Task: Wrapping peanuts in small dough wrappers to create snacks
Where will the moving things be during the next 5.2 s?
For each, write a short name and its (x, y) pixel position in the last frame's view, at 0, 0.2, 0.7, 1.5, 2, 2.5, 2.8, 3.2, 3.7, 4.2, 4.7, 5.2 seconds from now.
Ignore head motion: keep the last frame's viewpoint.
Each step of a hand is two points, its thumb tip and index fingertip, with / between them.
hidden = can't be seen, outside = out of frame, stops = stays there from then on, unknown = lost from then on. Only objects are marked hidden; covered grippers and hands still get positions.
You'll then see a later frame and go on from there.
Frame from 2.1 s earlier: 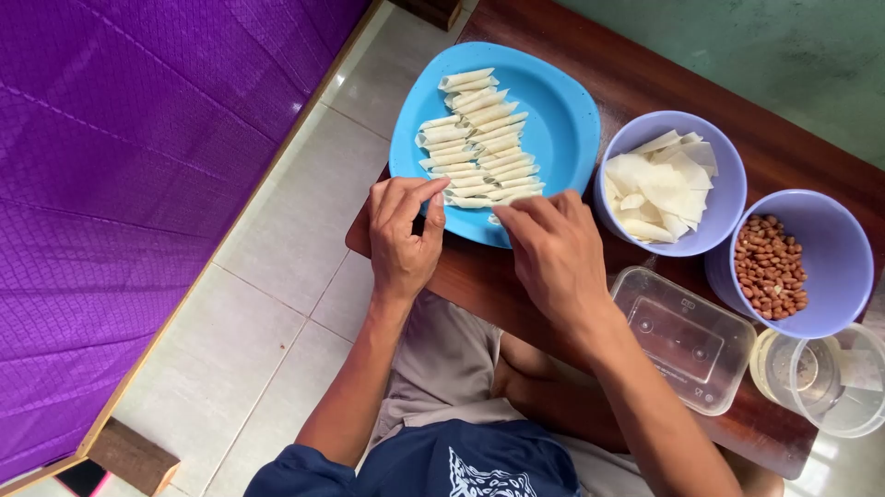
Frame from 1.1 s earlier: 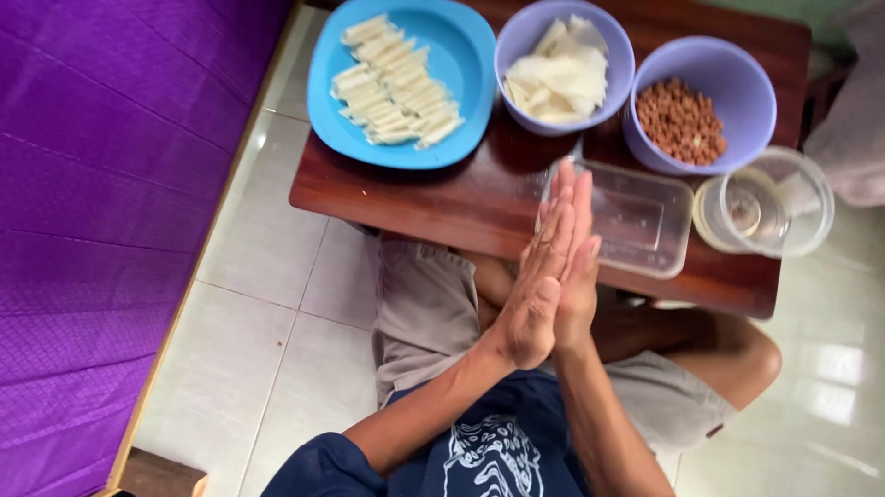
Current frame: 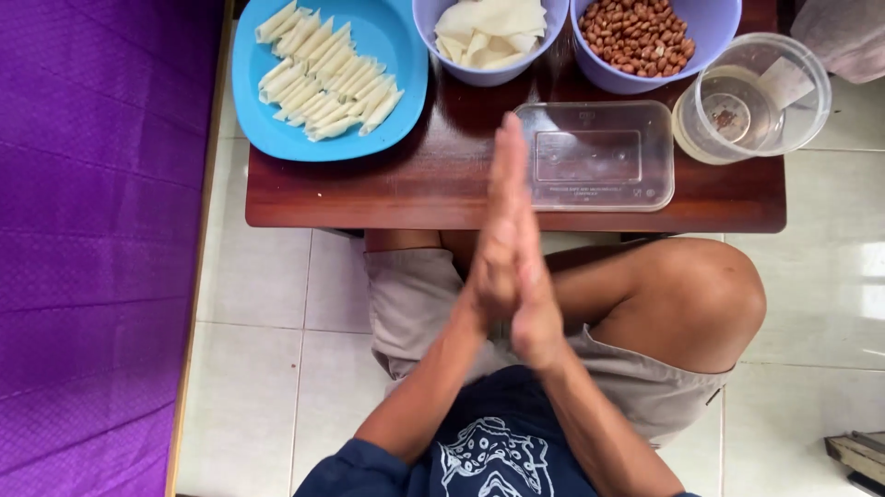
white dough wrapper: hidden hidden hidden outside outside outside (520, 3) outside outside outside (510, 24) hidden
left hand: (520, 222)/(520, 132) (536, 249)/(567, 158) (476, 66)/(493, 54) (475, 17)/outside outside outside outside outside outside outside outside outside
right hand: (562, 239)/(576, 187) (572, 183)/(594, 116) (565, 63)/(548, 36) outside outside outside/(524, 2) (541, 9)/outside outside outside outside outside (487, 22)/outside

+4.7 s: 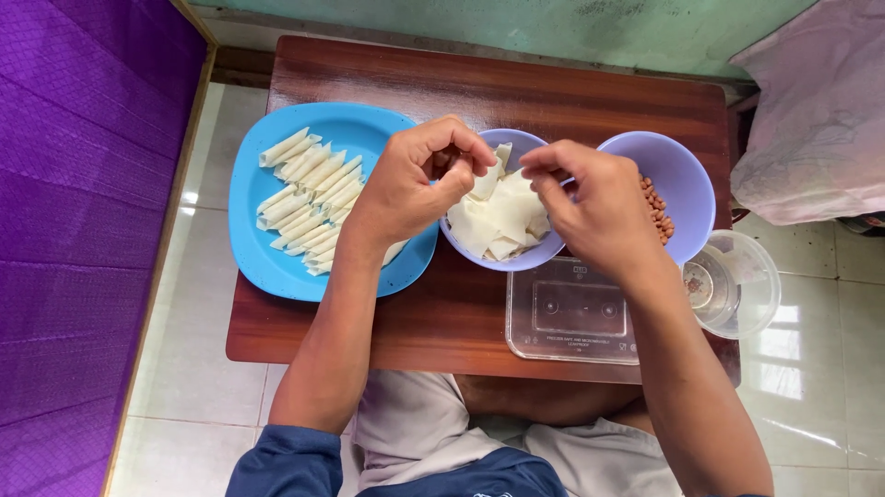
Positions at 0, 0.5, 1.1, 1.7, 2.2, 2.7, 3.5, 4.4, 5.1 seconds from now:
white dough wrapper: hidden hidden (497, 206) (492, 186) (506, 189) hidden hidden hidden hidden
left hand: (472, 168)/(485, 167) (465, 130)/(489, 121) (484, 146)/(498, 111) (495, 168)/(512, 140) (487, 173)/(509, 149) (465, 125)/(491, 102) (500, 152)/(516, 128) (497, 147)/(506, 129) (504, 159)/(484, 178)
right hand: (536, 177)/(524, 166) (487, 187)/(501, 170) (526, 213)/(512, 196) (507, 223)/(510, 189) (524, 192)/(515, 202) (509, 159)/(513, 150) (534, 179)/(537, 166) (527, 191)/(522, 195) (542, 157)/(525, 144)

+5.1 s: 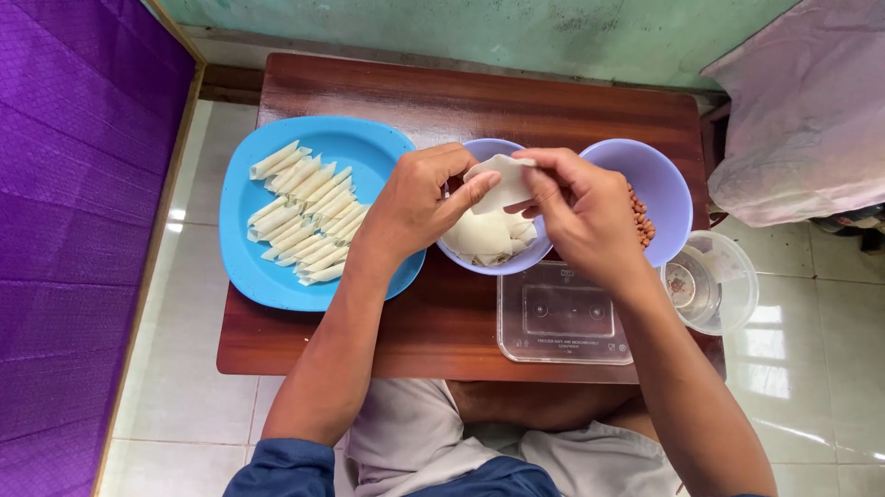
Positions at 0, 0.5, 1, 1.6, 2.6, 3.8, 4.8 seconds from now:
white dough wrapper: hidden hidden (498, 182) hidden (520, 177) (492, 173) (481, 204)
left hand: (492, 174)/(474, 192) (468, 146)/(466, 163) (477, 152)/(478, 151) (479, 150)/(481, 144) (490, 178)/(489, 178) (476, 148)/(487, 124) (464, 140)/(468, 118)
right hand: (529, 171)/(512, 159) (503, 217)/(506, 202) (534, 195)/(519, 171) (531, 200)/(520, 188) (502, 196)/(520, 168) (516, 178)/(505, 171) (490, 204)/(483, 169)

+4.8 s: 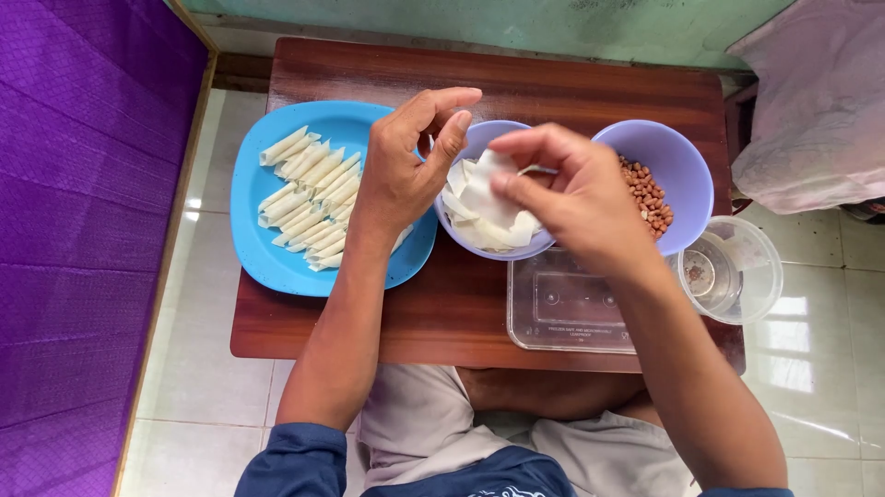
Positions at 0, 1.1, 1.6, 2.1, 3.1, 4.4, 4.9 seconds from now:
purple bowl of peanuts: (647, 186) (647, 186) (647, 186) (647, 186) (664, 150) (596, 289) (596, 289)
white dough wrapper: (491, 188) (477, 171) (496, 174) (506, 180) hidden hidden hidden
left hand: (473, 121)/(477, 98) (477, 129)/(488, 110) (496, 157)/(496, 162) (483, 139)/(487, 140) (541, 151)/(544, 149) (576, 271)/(572, 262) (673, 270)/(670, 261)
right hand: (499, 188)/(493, 152) (496, 171)/(486, 158) (497, 192)/(506, 120) (531, 173)/(531, 148) (632, 224)/(630, 222) (656, 376)/(640, 339) (736, 312)/(734, 300)

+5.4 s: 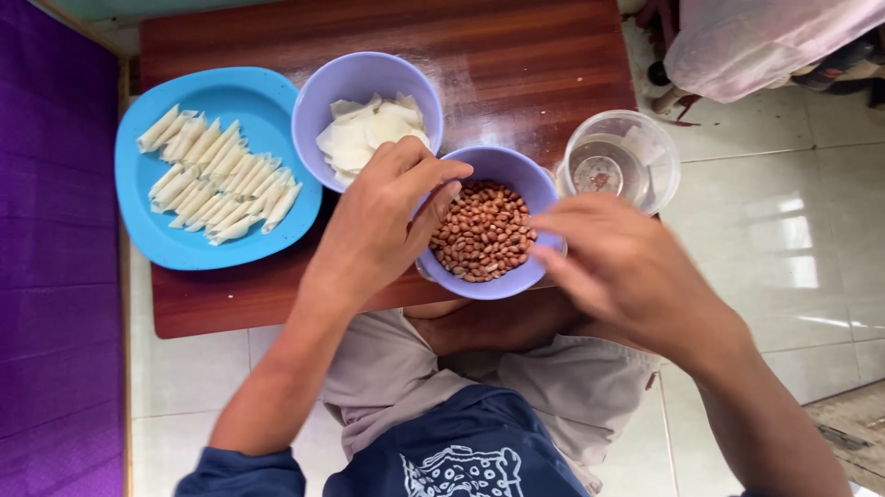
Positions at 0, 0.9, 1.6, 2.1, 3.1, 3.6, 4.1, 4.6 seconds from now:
purple bowl of peanuts: (488, 221) (488, 221) (488, 221) (488, 221) (488, 221) (488, 221) (488, 221) (470, 217)
left hand: (454, 190)/(465, 170) (414, 220)/(443, 183) (415, 223)/(445, 188) (415, 222)/(447, 189) (501, 272)/(505, 211) (499, 228)/(507, 209) (417, 251)/(396, 198) (406, 248)/(394, 191)
right hand: (538, 259)/(532, 222) (471, 253)/(465, 214) (472, 243)/(475, 221) (470, 231)/(458, 213) (553, 185)/(523, 210) (559, 184)/(528, 207) (449, 270)/(421, 228) (471, 261)/(441, 196)

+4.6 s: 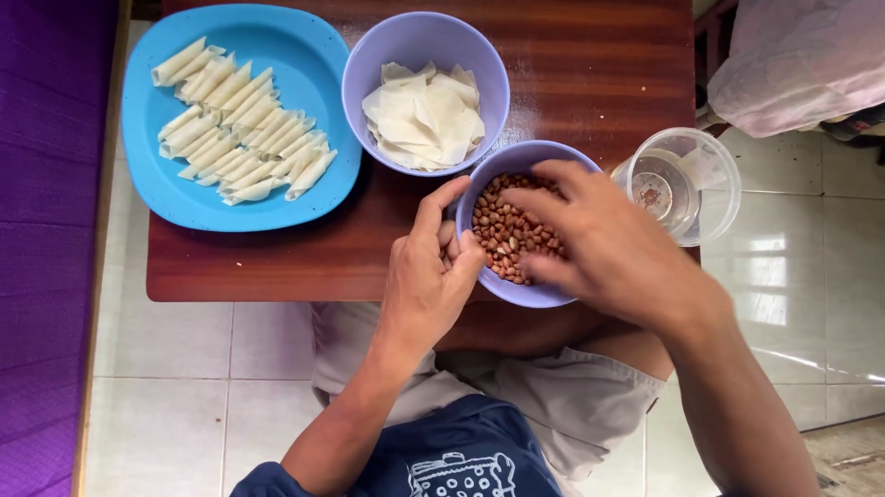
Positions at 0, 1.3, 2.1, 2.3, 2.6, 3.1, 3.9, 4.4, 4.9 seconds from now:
purple bowl of peanuts: (536, 222) (540, 230) (538, 229) (538, 229) (535, 243) (663, 41) (645, 76) stops
purple bowl of dough wrappers: (426, 94) (426, 94) (428, 94) (421, 94) (427, 95) (437, 95) (456, 84) stops
left hand: (468, 245)/(465, 182) (468, 242)/(470, 182) (388, 161)/(346, 118) (381, 152)/(336, 101) (377, 147)/(339, 93) (386, 144)/(350, 93) (465, 249)/(458, 210) (425, 241)/(434, 218) (449, 282)/(448, 263)
right hand: (532, 269)/(511, 195) (523, 229)/(507, 206) (566, 161)/(561, 143) (554, 141)/(559, 115) (574, 184)/(572, 177) (740, 76)/(734, 51) (582, 203)/(577, 192) (495, 258)/(491, 249) (463, 280)/(456, 268)

